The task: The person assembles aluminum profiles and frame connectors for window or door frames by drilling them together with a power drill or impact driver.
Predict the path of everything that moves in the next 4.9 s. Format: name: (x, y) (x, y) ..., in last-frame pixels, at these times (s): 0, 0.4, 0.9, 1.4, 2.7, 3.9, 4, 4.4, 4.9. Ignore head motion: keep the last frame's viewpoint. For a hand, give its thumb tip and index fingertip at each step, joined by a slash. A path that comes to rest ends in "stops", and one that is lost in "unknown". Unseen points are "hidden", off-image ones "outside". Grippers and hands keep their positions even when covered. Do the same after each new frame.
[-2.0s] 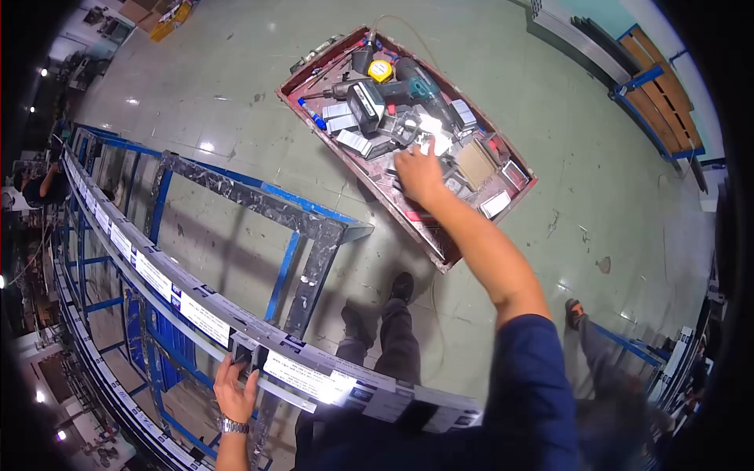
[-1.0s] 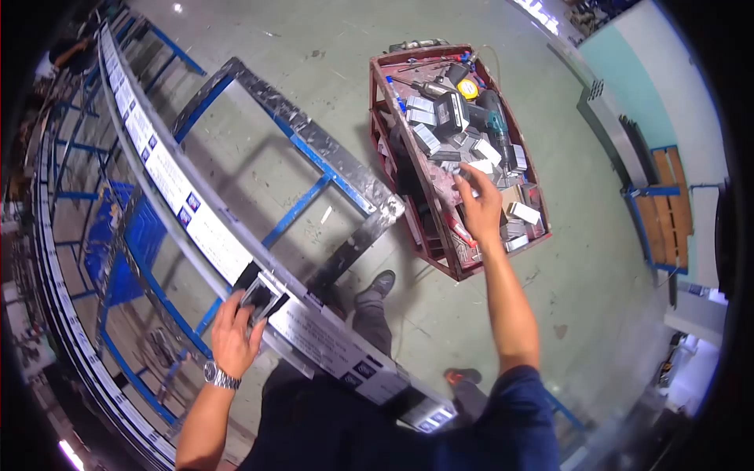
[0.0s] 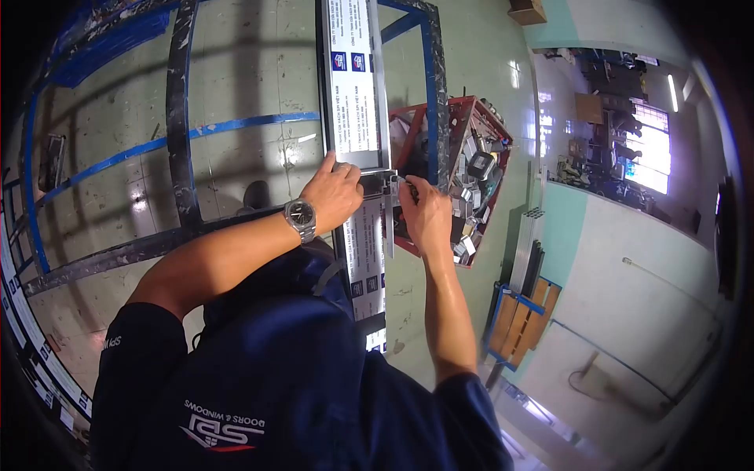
teal and black cordless drill: (488, 172) (488, 172) (488, 172) (488, 172) (475, 189) (483, 177) stops
short aluminum profile jig: (375, 184) (373, 183) (376, 181) (374, 187) (356, 182) (355, 179) (354, 179) (366, 182) (377, 181)
small metal frame connector: (401, 184) (395, 174) (399, 168) hidden hidden hidden hidden hidden hidden
small metal frame connector: hidden hidden hidden hidden hidden hidden (478, 222) (488, 215) (470, 245)
left hand: (350, 199)/(345, 194) (350, 199)/(347, 194) (360, 206)/(352, 193) (358, 207)/(363, 192) (350, 209)/(351, 192) (347, 207)/(348, 191) (347, 207)/(347, 190) (357, 209)/(359, 193) (360, 203)/(361, 190)
right hand: (403, 185)/(410, 178) (394, 179)/(408, 180) (395, 181)/(402, 177) (455, 207)/(459, 204) (476, 200)/(482, 198) (475, 218)/(473, 216) (472, 218)/(470, 217) (488, 212)/(489, 212) (476, 226)/(462, 219)

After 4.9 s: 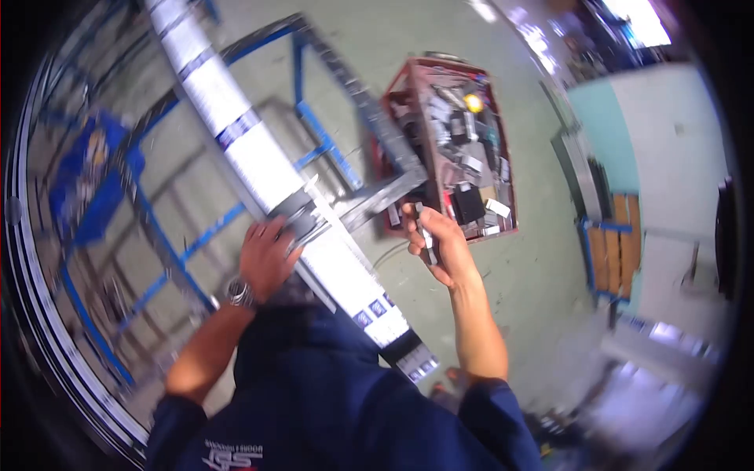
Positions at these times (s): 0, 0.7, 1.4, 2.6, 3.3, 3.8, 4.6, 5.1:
short aluminum profile jig: (303, 220) (298, 224) (296, 223) (294, 233) (302, 235) (293, 225) (301, 224) (294, 225)
small metal frame connector: (425, 235) (333, 221) (331, 218) (323, 219) stops
left hand: (298, 249)/(290, 238) (294, 250)/(287, 242) (294, 249)/(287, 242) (285, 251)/(260, 230) (280, 237)/(270, 225) (284, 240)/(274, 225) (278, 240)/(257, 221) (271, 239)/(257, 222)
right hand: (425, 207)/(407, 208) (322, 228)/(338, 220) (317, 223)/(342, 223) (370, 285)/(378, 263) (340, 241)/(349, 215) (316, 232)/(326, 218) (458, 238)/(465, 232) (451, 213)/(449, 215)

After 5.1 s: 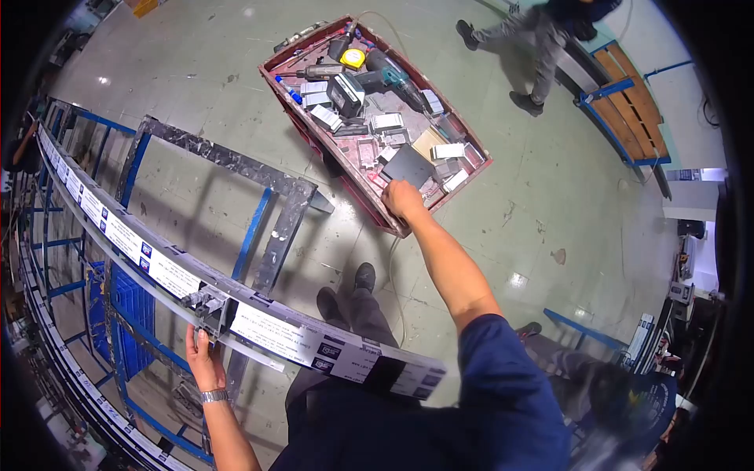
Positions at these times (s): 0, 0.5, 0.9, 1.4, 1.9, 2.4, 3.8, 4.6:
long steel ruler: (342, 151) (391, 195) (334, 347) (319, 344) (340, 348) (345, 342) (335, 342) (461, 278)
short aluminum profile jig: (212, 311) (215, 309) (199, 338) (204, 328) (212, 320) (222, 311) (225, 306) (213, 317)
left hand: (201, 332)/(193, 319) (203, 330)/(195, 319) (243, 374)/(234, 366) (231, 346)/(227, 334) (240, 339)/(231, 323) (239, 334)/(231, 316) (239, 331)/(229, 309) (241, 338)/(231, 322)
right hand: (388, 193)/(390, 195) (425, 258)/(443, 252) (431, 409)/(440, 402) (393, 393)/(402, 382) (423, 399)/(433, 390) (422, 397)/(438, 385) (435, 395)/(437, 385) (527, 380)/(524, 373)

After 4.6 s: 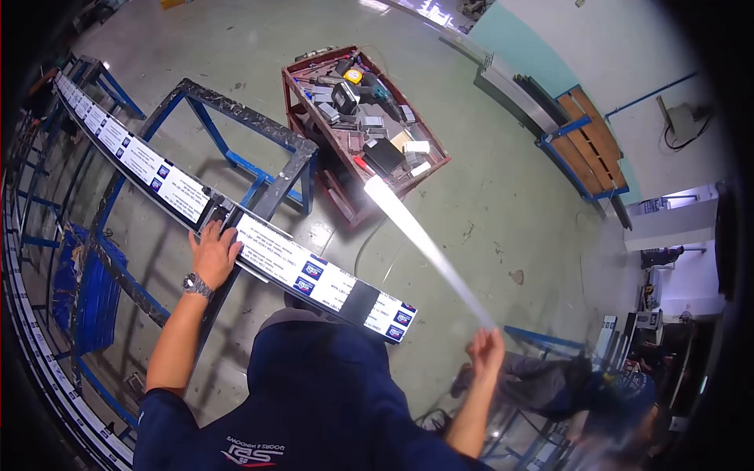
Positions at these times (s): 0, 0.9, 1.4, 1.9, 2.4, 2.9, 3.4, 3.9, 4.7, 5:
teal and black cordless drill: (371, 92) (368, 94) (366, 92) (387, 101) (447, 194) (390, 297) (321, 266) (295, 264) (268, 297) (253, 314)
long steel ruler: (424, 244) (353, 135) stops
left hand: (237, 245)/(232, 230) (222, 232)/(216, 229) (225, 228)/(219, 229) (223, 228)/(218, 232) (208, 215)/(200, 218) (208, 213)/(203, 213) (210, 215)/(205, 214) (210, 216)/(207, 218) (214, 216)/(207, 219) (217, 209)/(204, 218)
right hand: (494, 332)/(490, 328) (379, 95)/(380, 99) (364, 88)/(356, 91) (376, 84)/(367, 92) (406, 216)/(410, 201) (346, 335)/(359, 300) (277, 277)/(272, 262) (249, 277)/(242, 254) (229, 288)/(230, 258) (230, 301)/(235, 267)

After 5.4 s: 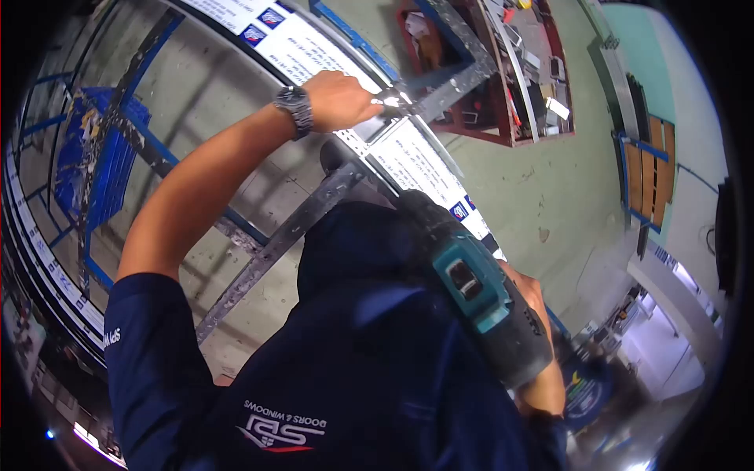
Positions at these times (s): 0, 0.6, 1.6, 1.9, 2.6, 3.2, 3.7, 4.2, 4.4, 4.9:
teal and black cordless drill: (474, 286) (479, 235) (456, 200) (435, 200) (435, 204) (426, 203) (402, 205) (394, 202) (400, 199) (406, 199)
left hand: (378, 109)/(347, 111) (374, 110)/(350, 109) (369, 107)/(352, 111) (368, 106)/(350, 112) (363, 111)/(350, 116) (370, 106)/(352, 112) (374, 112)/(353, 109) (371, 111)/(353, 110) (369, 111)/(348, 112) (373, 116)/(355, 114)
right hand: (473, 301)/(472, 267) (464, 271)/(457, 242) (449, 241)/(442, 199) (429, 232)/(428, 194) (428, 216)/(433, 194) (424, 218)/(434, 192) (433, 209)/(442, 189) (452, 206)/(449, 203) (457, 209)/(454, 206) (436, 206)/(450, 189)

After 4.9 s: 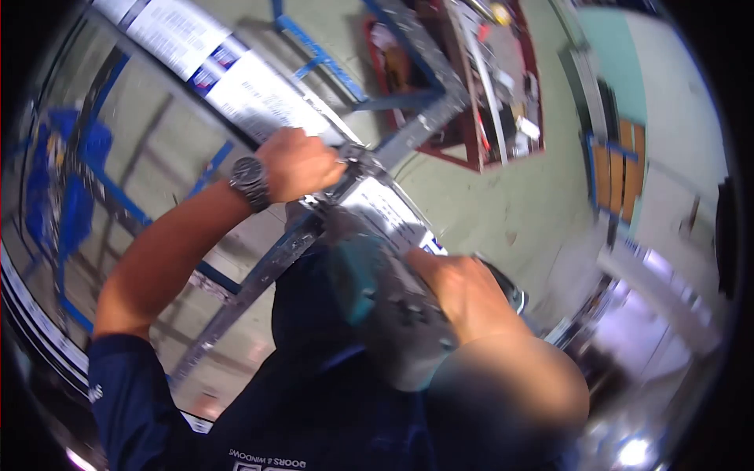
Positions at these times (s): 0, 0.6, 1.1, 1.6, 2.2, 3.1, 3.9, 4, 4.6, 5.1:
teal and black cordless drill: (375, 294) (393, 288) (401, 291) (404, 290) (402, 281) (447, 301) (415, 281) (406, 275) (389, 264) (391, 264)
short aluminum profile jig: (336, 185) (335, 187) (333, 187) (334, 188) (331, 188) (325, 183) (328, 181) (326, 178) (316, 177) (319, 176)
left hand: (338, 174)/(318, 170) (327, 170)/(315, 174) (328, 169)/(315, 173) (327, 169)/(314, 174) (325, 171)/(316, 174) (319, 227)/(286, 189) (322, 220)/(299, 190) (325, 221)/(300, 191) (321, 226)/(291, 191) (319, 226)/(295, 188)
right hand: (404, 305)/(418, 278) (397, 307)/(406, 276) (401, 303)/(411, 272) (405, 304)/(411, 275) (408, 298)/(413, 266) (433, 332)/(435, 293) (406, 325)/(395, 273) (398, 321)/(387, 267) (385, 289)/(381, 256) (386, 279)/(393, 256)

